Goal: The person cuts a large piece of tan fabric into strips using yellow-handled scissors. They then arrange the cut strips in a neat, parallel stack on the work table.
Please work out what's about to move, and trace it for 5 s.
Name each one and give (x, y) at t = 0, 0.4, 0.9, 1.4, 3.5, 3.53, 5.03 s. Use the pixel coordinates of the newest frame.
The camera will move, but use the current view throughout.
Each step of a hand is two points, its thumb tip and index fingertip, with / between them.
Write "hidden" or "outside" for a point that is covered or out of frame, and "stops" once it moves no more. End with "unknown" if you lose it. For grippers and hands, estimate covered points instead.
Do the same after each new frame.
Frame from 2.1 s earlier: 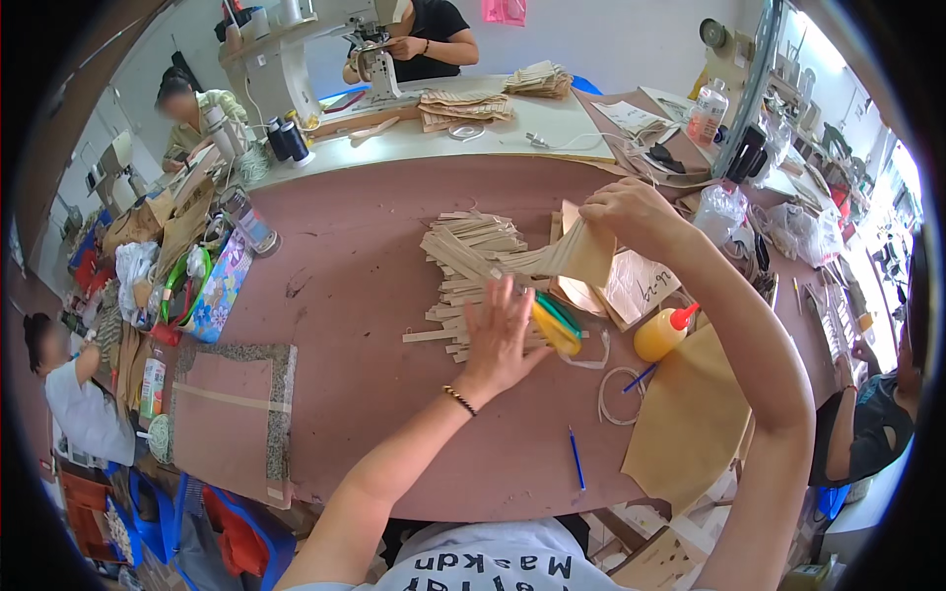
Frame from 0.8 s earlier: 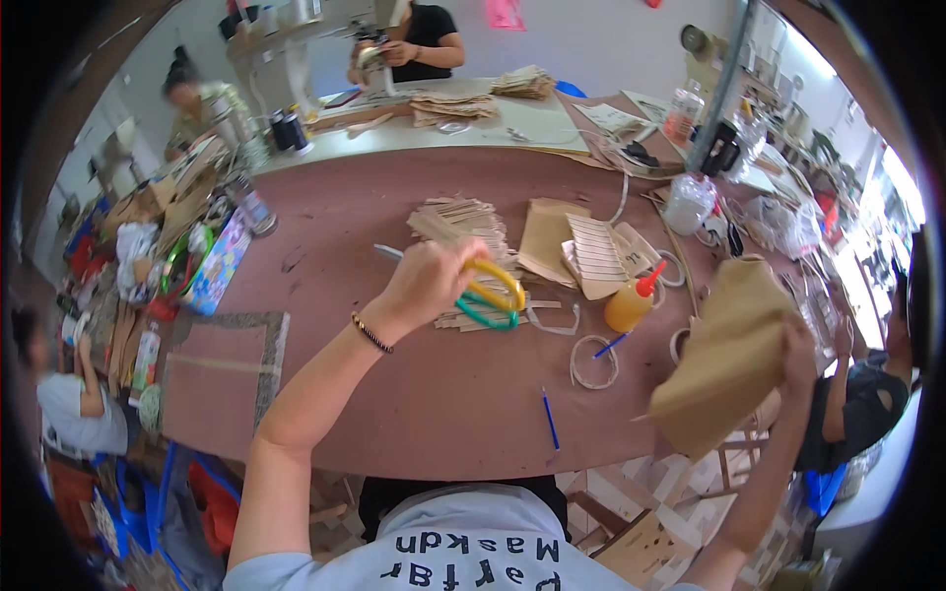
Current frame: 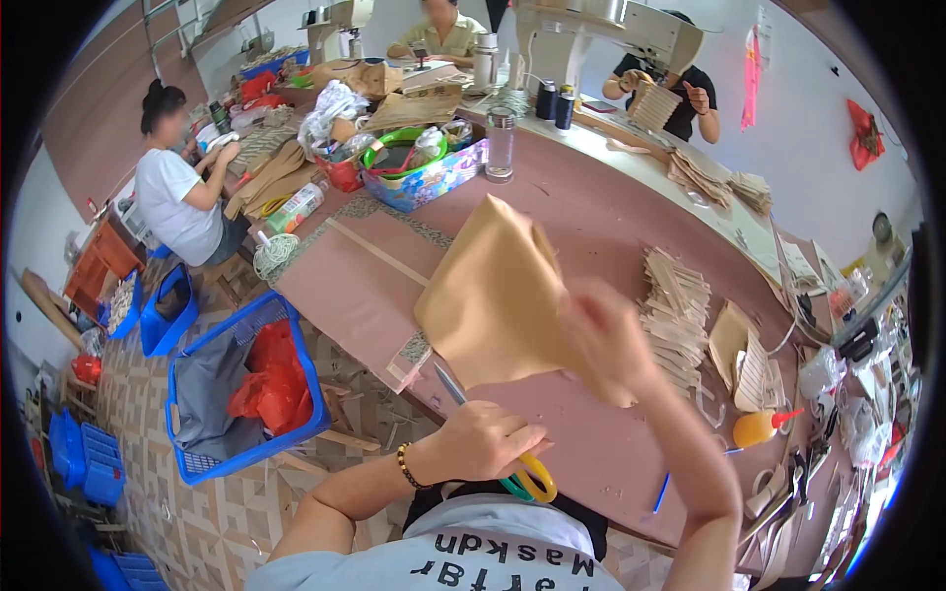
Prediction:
yellow and green handled scissors: (503, 448) (529, 451) (631, 350) (705, 241) (632, 376) (625, 388) (542, 464)
large tan fabric sheet: (500, 300) (501, 299) (505, 295) (561, 204) (445, 308) (443, 311) (452, 322)
left hand: (540, 449)/(542, 430) (559, 470)/(582, 438) (448, 359)/(448, 345) (464, 127)/(478, 126) (341, 243)/(339, 230) (338, 240)/(337, 228) (446, 424)/(449, 427)
right hand: (561, 311)/(564, 304) (547, 494)/(526, 474) (624, 363)/(642, 353) (699, 238)/(712, 237) (604, 389)/(621, 382) (601, 398)/(617, 391) (544, 459)/(521, 484)

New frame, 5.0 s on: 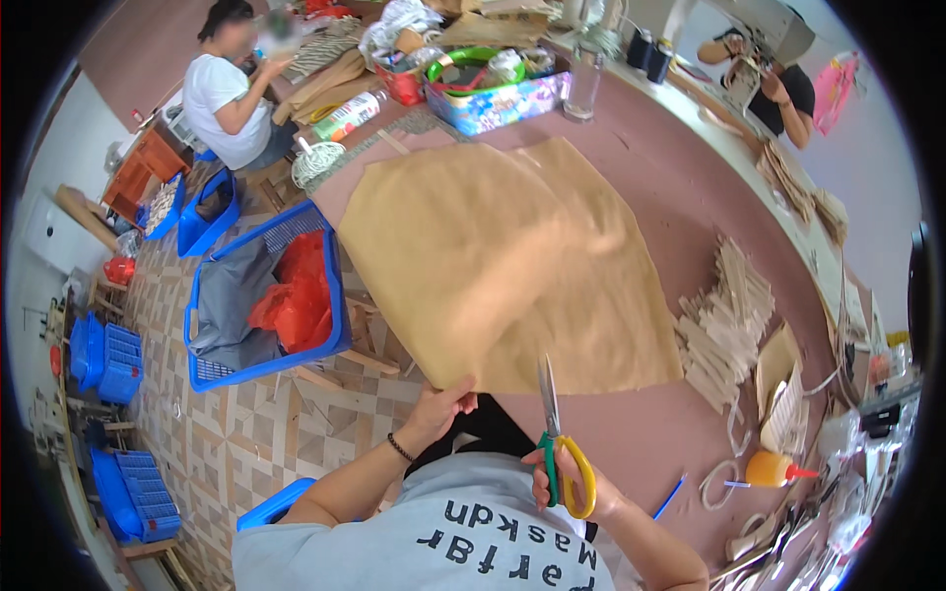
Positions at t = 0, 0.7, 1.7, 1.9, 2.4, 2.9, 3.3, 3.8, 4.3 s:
yellow and green handled scissors: (557, 445) (550, 463) (542, 444) (542, 445) (544, 443) (546, 442) stops
large tan fabric sheet: (500, 266) (518, 269) (522, 270) (524, 270) (525, 271) (516, 274) (509, 275) stops
left hand: (469, 374)/(471, 378) (513, 373)/(528, 373) (509, 373)/(533, 385) (510, 373)/(535, 384) (503, 373)/(537, 383) (515, 369)/(540, 377) stops
right hand: (561, 442)/(529, 459) (551, 456)/(521, 480) (539, 435)/(515, 465) (540, 437)/(514, 464) (544, 435)/(513, 464) (545, 432)/(514, 463) (550, 432)/(521, 463) (552, 429)/(522, 462) (554, 433)/(528, 468)

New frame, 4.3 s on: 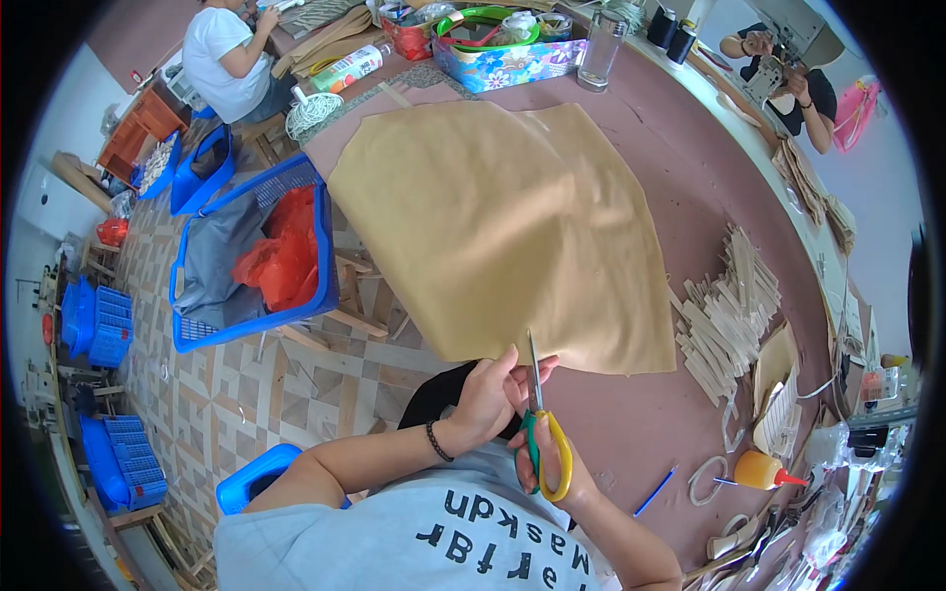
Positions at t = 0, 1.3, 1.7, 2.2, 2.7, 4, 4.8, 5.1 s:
yellow and green handled scissors: (541, 421) (544, 314) (535, 209) (521, 130) (546, 118) (665, 253) (666, 269) (663, 212)
large tan fabric sheet: (503, 239) (485, 227) (473, 229) (469, 228) (464, 240) (520, 257) (526, 269) (519, 286)
left hand: (510, 345)/(538, 348) (505, 371)/(526, 350) (515, 383)/(530, 370) (516, 380)/(540, 363) (515, 383)/(532, 387) (581, 412)/(589, 379) (587, 395)/(606, 407) (531, 406)/(549, 395)
right hand: (544, 411)/(514, 445) (559, 289)/(519, 342) (542, 178)/(518, 239) (522, 101)/(505, 152) (530, 107)/(538, 137) (642, 260)/(654, 264) (636, 280)/(647, 280) (630, 218)/(639, 215)

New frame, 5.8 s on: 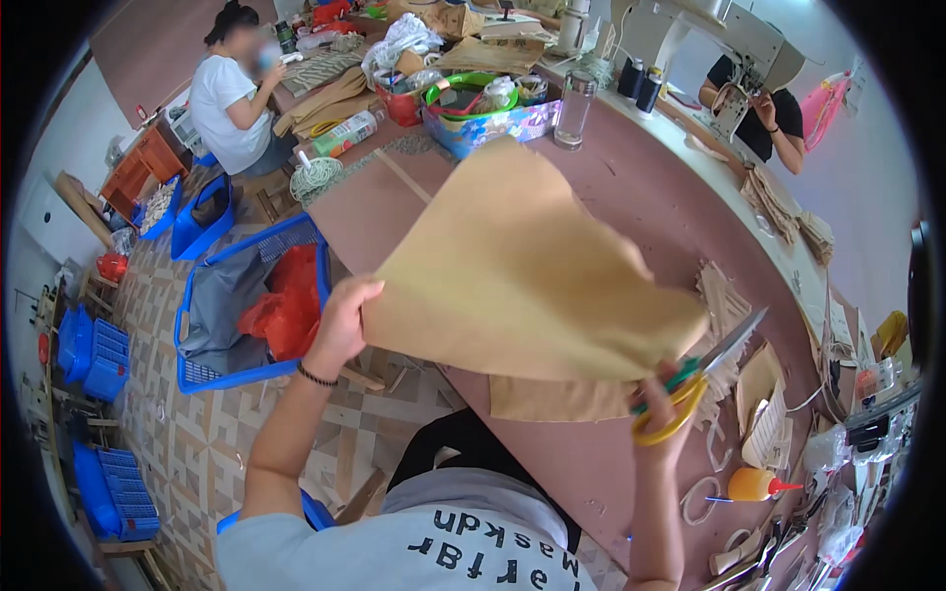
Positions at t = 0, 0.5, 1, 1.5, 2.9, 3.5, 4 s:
yellow and green handled scissors: (692, 380) (569, 476) (515, 486) (514, 466) (511, 466) (520, 444) (528, 422)
large tan fabric sheet: (517, 281) (509, 319) (509, 322) (514, 317) stops
left hand: (375, 283)/(393, 283) (438, 389)/(460, 393) (498, 390)/(515, 396) (498, 397)/(516, 407) (503, 398)/(527, 403) (504, 410)/(518, 412) (501, 417)/(514, 407)
right hand: (650, 378)/(665, 360) (568, 479)/(535, 483) (517, 476)/(479, 499) (514, 453)/(480, 475) (515, 450)/(479, 476) (526, 426)/(492, 456) (543, 403)/(495, 439)

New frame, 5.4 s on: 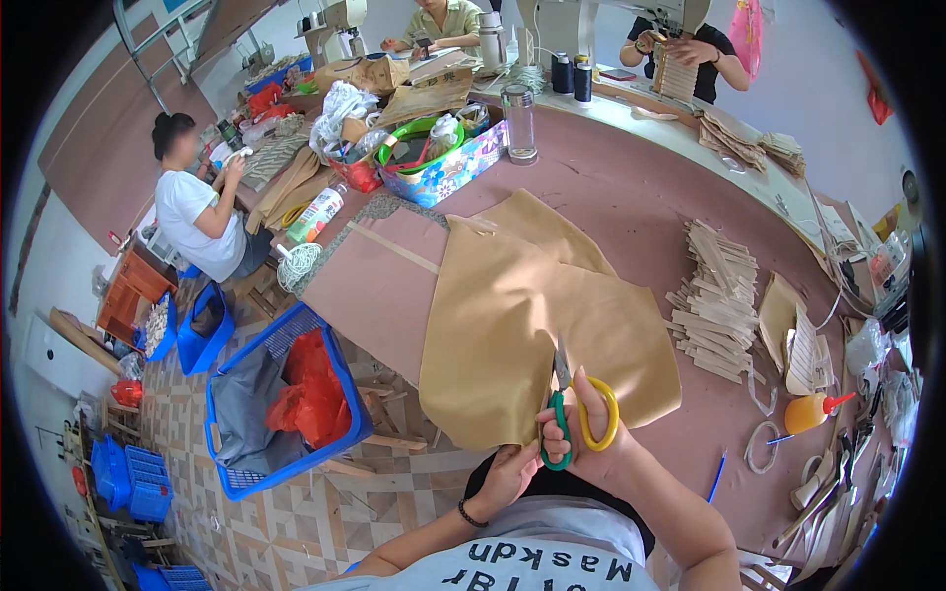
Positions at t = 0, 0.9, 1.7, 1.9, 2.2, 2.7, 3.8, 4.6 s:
yellow and green handled scissors: (571, 399) (553, 398) (565, 369) (563, 365) (564, 354) (562, 338) (559, 317) (676, 288)
large tan fabric sheet: (529, 337) (531, 343) (517, 340) (511, 340) (516, 335) (522, 347) (518, 344) (598, 346)
left hand: (534, 443)/(549, 422) (457, 400)/(469, 379) (490, 426)/(495, 407) (495, 428)/(495, 408) (492, 429)/(494, 413) (484, 440)/(487, 423) (459, 437)/(461, 418) (560, 472)/(568, 476)
right hand: (582, 367)/(546, 417) (555, 379)/(524, 404) (562, 347)/(529, 355) (557, 346)/(531, 355) (561, 333)/(535, 341) (558, 316)/(538, 344) (561, 278)/(535, 309) (676, 318)/(689, 304)

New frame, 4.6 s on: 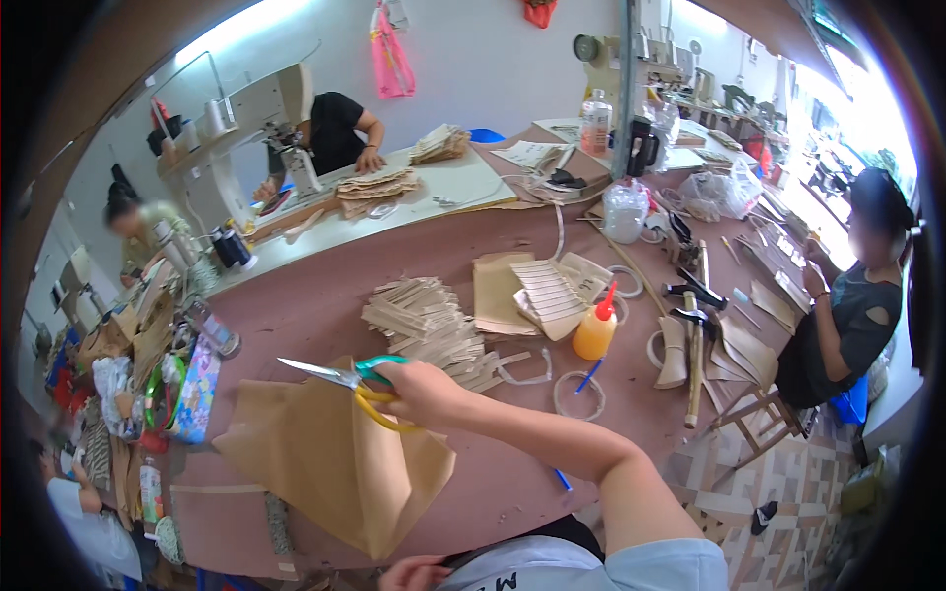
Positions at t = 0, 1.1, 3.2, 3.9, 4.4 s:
yellow and green handled scissors: (359, 384) (614, 296) (551, 104) (292, 340) (292, 340)
large tan fabric sheet: (355, 465) (335, 457) (359, 453) (361, 472) (303, 487)
left hand: (417, 565)/(432, 561) (308, 510)/(313, 505) (374, 503)/(368, 494) (389, 532)/(384, 517) (308, 529)/(300, 505)
right hand: (377, 406)/(382, 384) (611, 320)/(623, 306) (551, 92)/(542, 81) (296, 319)/(296, 308) (349, 377)/(379, 395)

